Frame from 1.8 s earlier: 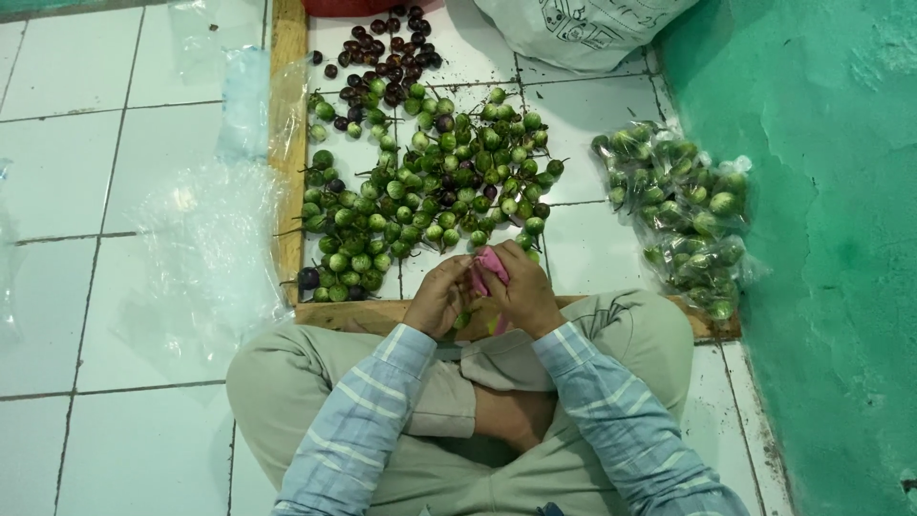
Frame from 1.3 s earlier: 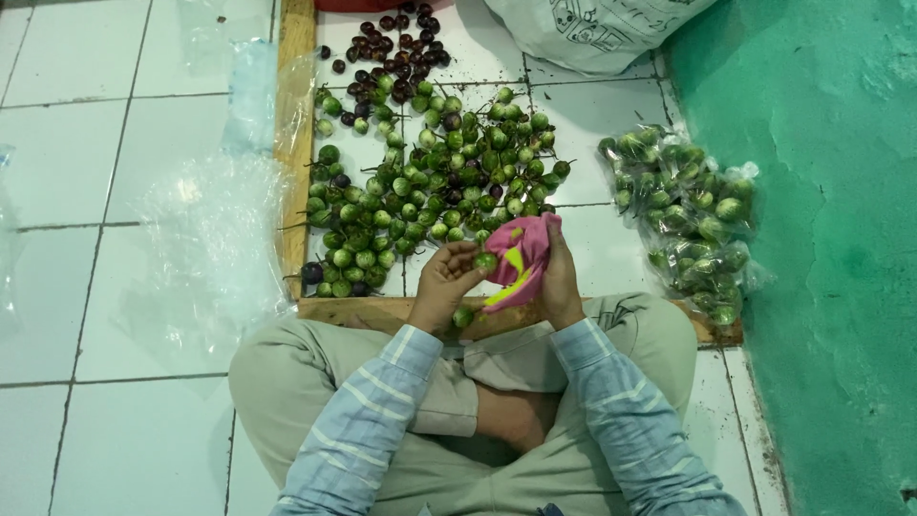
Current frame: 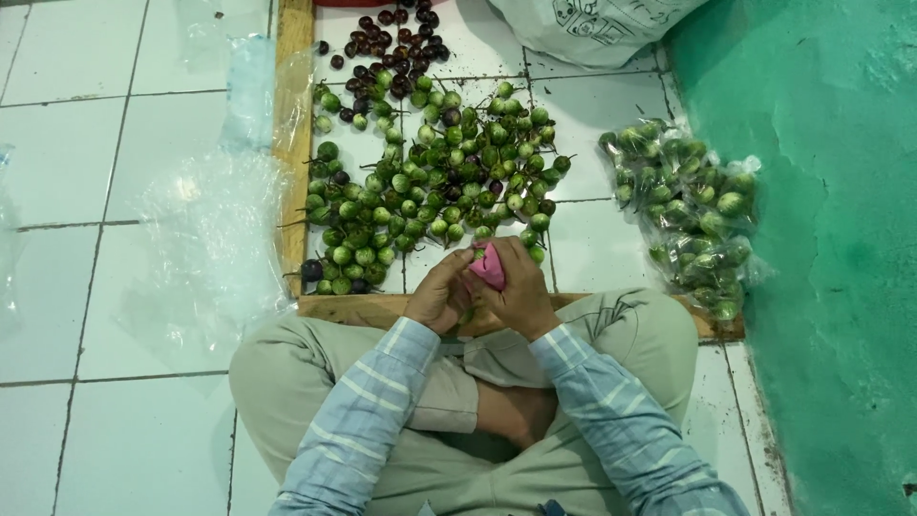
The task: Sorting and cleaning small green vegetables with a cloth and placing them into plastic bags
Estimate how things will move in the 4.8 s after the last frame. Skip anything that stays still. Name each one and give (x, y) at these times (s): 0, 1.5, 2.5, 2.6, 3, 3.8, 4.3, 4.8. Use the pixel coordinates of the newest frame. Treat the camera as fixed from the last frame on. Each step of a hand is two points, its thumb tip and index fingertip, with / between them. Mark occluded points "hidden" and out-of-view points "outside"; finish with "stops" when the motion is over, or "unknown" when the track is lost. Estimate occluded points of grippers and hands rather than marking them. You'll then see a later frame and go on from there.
pink and yellow cloth: (489, 267) (486, 274) (492, 264) (484, 267) (508, 257) (485, 276) (505, 273) (483, 265)
small round green eggplant: (477, 258) hidden hidden hidden hidden hidden (472, 272) (463, 313)
left hand: (472, 251)/(473, 254) (475, 252)/(478, 252) (496, 269)/(491, 250) (487, 272)/(474, 241) (508, 292)/(491, 242) (474, 264)/(477, 277) (462, 258)/(466, 268) (416, 297)/(412, 303)
right hand: (464, 273)/(476, 242) (465, 272)/(476, 244) (475, 265)/(485, 226) (463, 275)/(477, 228) (493, 254)/(500, 247) (468, 270)/(477, 255) (492, 252)/(502, 254) (484, 295)/(488, 256)

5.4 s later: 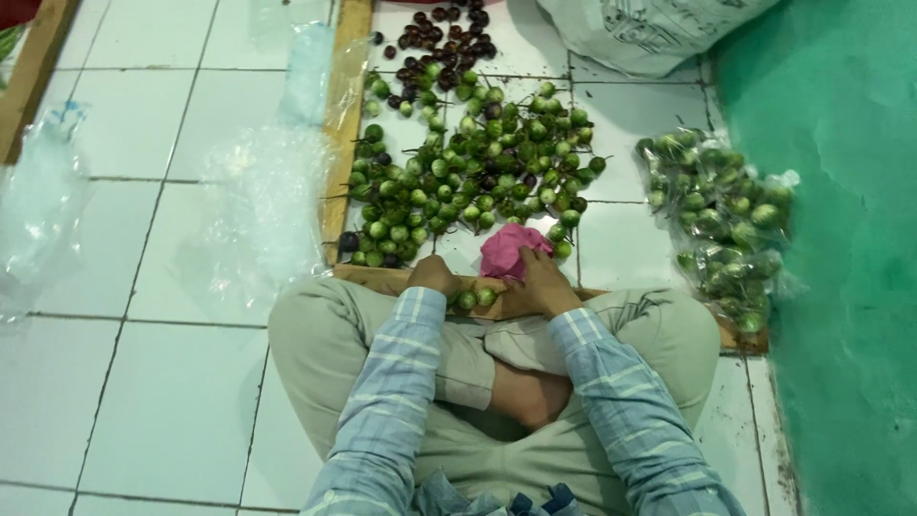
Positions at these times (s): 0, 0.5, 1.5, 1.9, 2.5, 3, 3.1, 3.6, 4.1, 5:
small clear plastic bag: hidden hidden (289, 188) (279, 188) (383, 145) (496, 194) (494, 197) (503, 210) (502, 203) (489, 194)
left hand: (457, 282)/(443, 276) (407, 258)/(402, 271) (288, 213)/(261, 199) (255, 193)/(251, 195) (415, 155)/(424, 153) (495, 205)/(488, 204) (487, 204)/(485, 209) (492, 201)/(494, 205) (499, 216)/(492, 203) (461, 188)/(466, 188)
right hand: (510, 283)/(522, 250) (453, 258)/(453, 242) (297, 197)/(301, 180) (286, 182)/(284, 182) (430, 172)/(431, 167) (523, 203)/(518, 200) (517, 207)/(517, 202) (520, 202)/(514, 198) (502, 222)/(510, 202) (479, 309)/(485, 278)

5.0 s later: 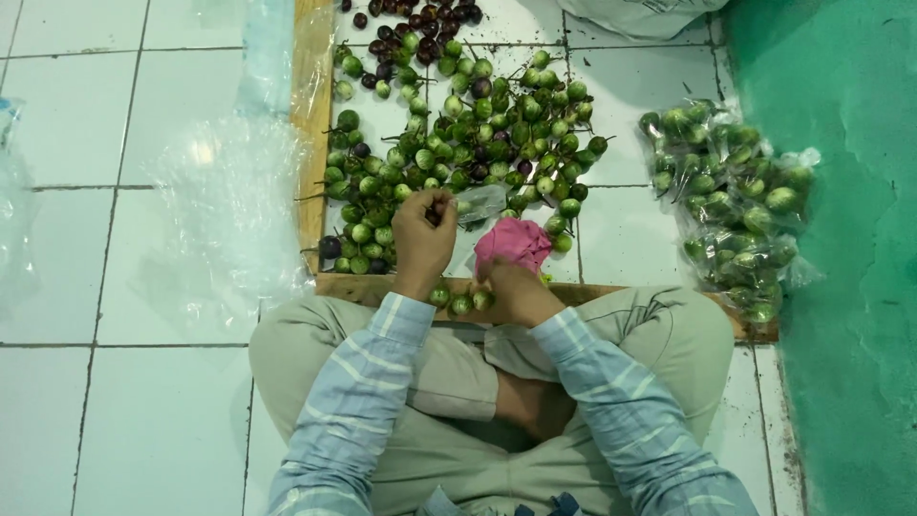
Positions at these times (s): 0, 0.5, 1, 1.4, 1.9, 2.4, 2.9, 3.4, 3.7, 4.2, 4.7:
small round green eggplant: (481, 300) (481, 294) (512, 222) (498, 225) (500, 228) (497, 233) hidden hidden hidden hidden hidden
small round green eggplant: (460, 304) (460, 304) (460, 304) (460, 304) (460, 304) (460, 304) (460, 304) (462, 307) (510, 248) (491, 226) hidden
small clear plastic bag: (479, 205) (480, 209) (490, 217) (488, 231) (495, 233) (498, 237) (480, 229) (477, 229) (477, 229) (486, 234) (497, 238)
left hand: (447, 200)/(452, 200) (449, 205)/(453, 206) (475, 223)/(478, 215) (478, 214)/(483, 213) (484, 223)/(483, 224) (488, 225)/(490, 224) (461, 213)/(461, 215) (460, 213)/(461, 215) (462, 211)/(464, 212) (476, 209)/(483, 211) (491, 222)/(492, 224)
right hand: (473, 324)/(478, 288) (471, 322)/(478, 296) (504, 236)/(509, 211) (497, 243)/(494, 210) (516, 238)/(506, 213) (515, 228)/(514, 207) (462, 335)/(445, 292) (451, 325)/(453, 299) (516, 258)/(500, 231) (493, 232)/(486, 210) (514, 234)/(518, 228)

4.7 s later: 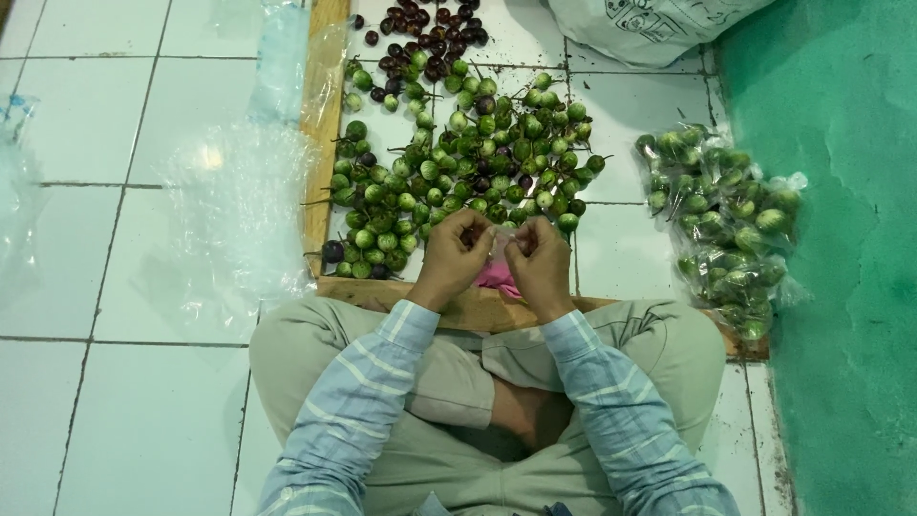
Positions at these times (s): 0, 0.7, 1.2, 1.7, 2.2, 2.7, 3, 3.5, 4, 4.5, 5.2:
small round green eggplant: (437, 307) (435, 310) (459, 291) (487, 243) hidden hidden hidden hidden hidden hidden hidden
small clear plastic bag: (497, 247) (470, 240) (466, 238) (478, 253) (480, 248) (490, 253) (484, 261) (483, 261) (482, 265) (475, 266) (514, 242)
left hand: (492, 230)/(493, 233) (455, 216)/(459, 220) (451, 215)/(457, 218) (473, 223)/(477, 224) (466, 223)/(474, 214) (481, 241)/(481, 237) (475, 244)/(478, 233) (469, 247)/(476, 241) (465, 246)/(480, 237) (472, 239)/(484, 228) (504, 264)/(520, 267)
right hand: (513, 244)/(518, 238) (433, 319)/(427, 296) (462, 302)/(448, 278) (480, 251)/(478, 230) (490, 242)/(489, 225) (511, 253)/(504, 222) (496, 256)/(489, 244) (492, 253)/(491, 251) (504, 267)/(496, 253) (483, 261)/(480, 258) (539, 215)/(537, 219)

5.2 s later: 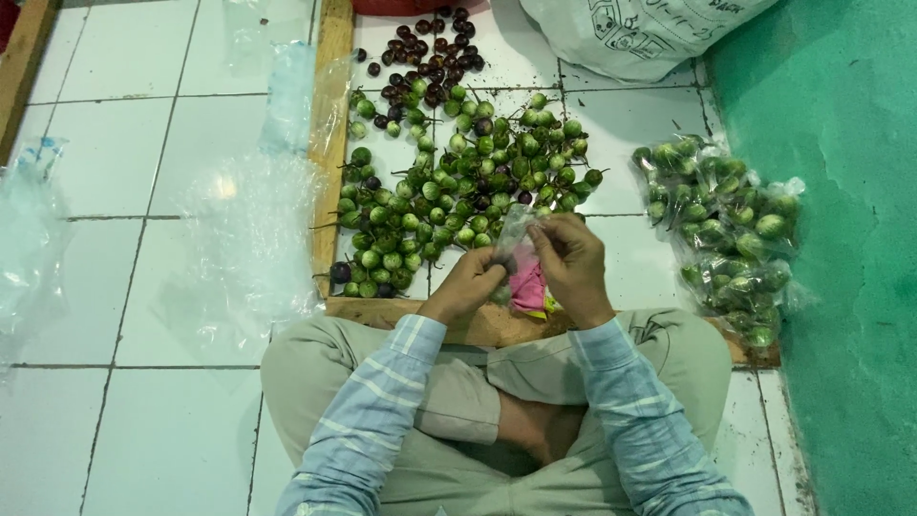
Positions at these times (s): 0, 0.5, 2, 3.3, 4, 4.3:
small clear plastic bag: (510, 255) (507, 269) (499, 260) (493, 257) (489, 263) (493, 255)
left hand: (502, 277)/(519, 279) (487, 269)/(491, 278) (496, 254)/(506, 249) (496, 249)/(492, 255) (488, 243)/(492, 254) (490, 245)/(495, 247)
right hand: (532, 227)/(530, 231) (525, 256)/(513, 226) (509, 251)/(501, 233) (506, 251)/(505, 252) (486, 266)/(487, 240) (506, 254)/(508, 238)

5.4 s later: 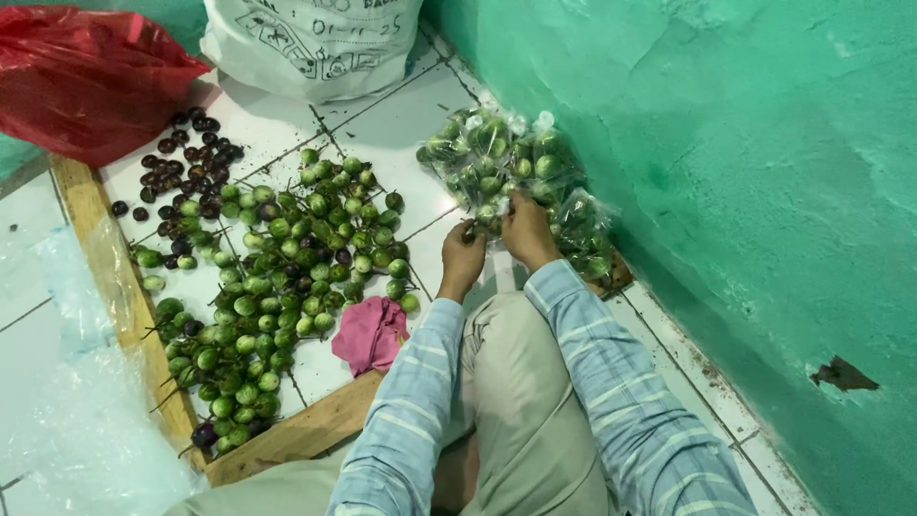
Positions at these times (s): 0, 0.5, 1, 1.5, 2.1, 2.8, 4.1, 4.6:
pink and yellow cloth: (370, 334) (370, 334) (367, 336) (371, 365) (343, 380) (306, 389) (310, 355) (291, 351)
left hand: (482, 232)/(471, 219) (450, 273)/(444, 258) (369, 337)/(358, 347) (371, 348)/(361, 346) (360, 369)/(344, 352) (199, 393)/(204, 407) (315, 348)/(323, 345) (308, 344)/(317, 343)
right hand: (506, 215)/(510, 194) (466, 251)/(479, 215) (374, 356)/(377, 338) (350, 351)/(359, 339) (308, 379)/(309, 361) (301, 338)/(312, 362) (291, 355)/(313, 350) (293, 304)/(292, 345)

